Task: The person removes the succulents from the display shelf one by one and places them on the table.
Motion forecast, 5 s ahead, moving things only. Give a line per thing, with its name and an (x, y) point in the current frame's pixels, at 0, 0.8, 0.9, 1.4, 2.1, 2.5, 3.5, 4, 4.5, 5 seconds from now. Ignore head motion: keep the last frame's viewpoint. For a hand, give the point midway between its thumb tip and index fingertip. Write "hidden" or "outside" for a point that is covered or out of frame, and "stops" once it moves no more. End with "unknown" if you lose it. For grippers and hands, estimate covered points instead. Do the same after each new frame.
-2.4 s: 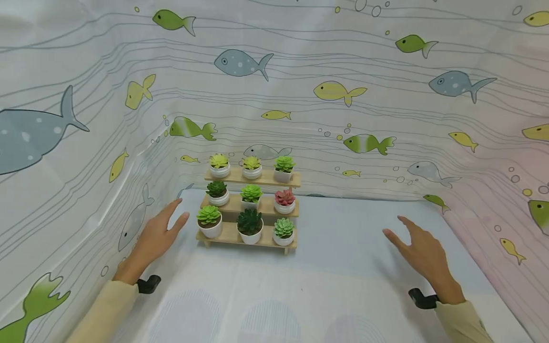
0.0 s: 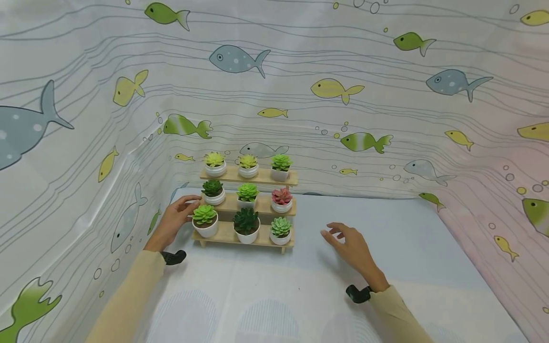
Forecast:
pale green succulent in small white pot: (280, 232) (280, 232) (280, 232) (280, 232) (281, 231) (281, 230) (295, 226) (309, 218) (319, 213) (323, 210)
right hand: (320, 230) (291, 231) (288, 231) (279, 233) (276, 233) (275, 232) (290, 226) (301, 219) (312, 213) (318, 210)

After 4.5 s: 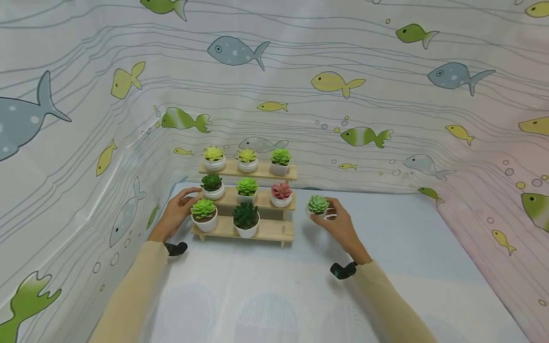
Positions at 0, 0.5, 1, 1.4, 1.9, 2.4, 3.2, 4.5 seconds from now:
pale green succulent in small white pot: (318, 209) (323, 205) (326, 203) (326, 199) stops
right hand: (312, 208) (318, 205) (320, 203) (321, 200) (322, 198) (321, 198) (325, 197) (310, 206)

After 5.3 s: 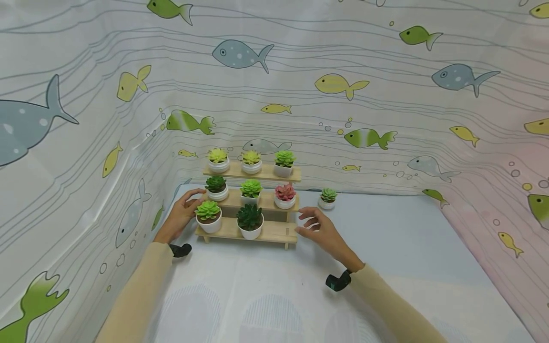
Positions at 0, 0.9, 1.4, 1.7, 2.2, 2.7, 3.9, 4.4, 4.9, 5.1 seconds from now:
dark green succulent in white pot: (250, 222) (250, 222) (250, 222) (250, 222) (251, 222) (250, 223) (266, 228) (281, 227) (297, 223) (304, 220)
right hand: (293, 220) (270, 226) (259, 224) (253, 223) (248, 222) (246, 223) (263, 229) (278, 228) (295, 223) (302, 221)

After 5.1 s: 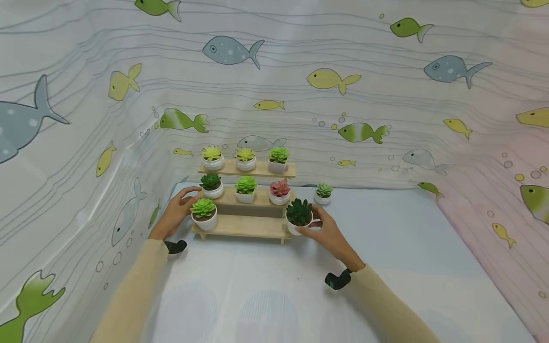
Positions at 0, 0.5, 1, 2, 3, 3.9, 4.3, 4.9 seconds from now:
dark green succulent in white pot: (299, 216) (316, 210) (329, 206) (347, 202) (353, 196) stops
right hand: (296, 217) (312, 212) (326, 208) (345, 203) (351, 196) (355, 195) (356, 195) (357, 190)

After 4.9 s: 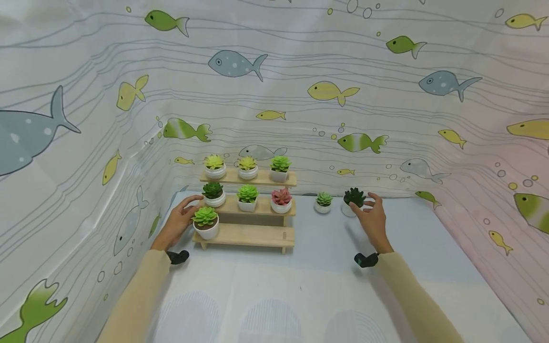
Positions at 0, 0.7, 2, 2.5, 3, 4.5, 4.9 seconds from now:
right hand: (357, 198) (323, 206) (272, 227) (252, 227) (237, 227) (210, 222) (203, 222)

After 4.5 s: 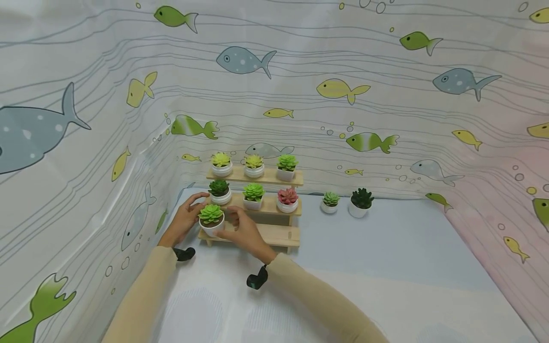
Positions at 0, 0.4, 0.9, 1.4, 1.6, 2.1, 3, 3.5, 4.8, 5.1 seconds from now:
bright green succulent in white pot: (212, 220) (212, 220) (211, 220) (211, 220) (210, 220) (213, 221) (236, 232) (247, 237) (291, 236) (300, 235)
right hand: (215, 220) (209, 220) (207, 220) (205, 220) (204, 220) (206, 223) (230, 232) (241, 238) (285, 237) (295, 235)

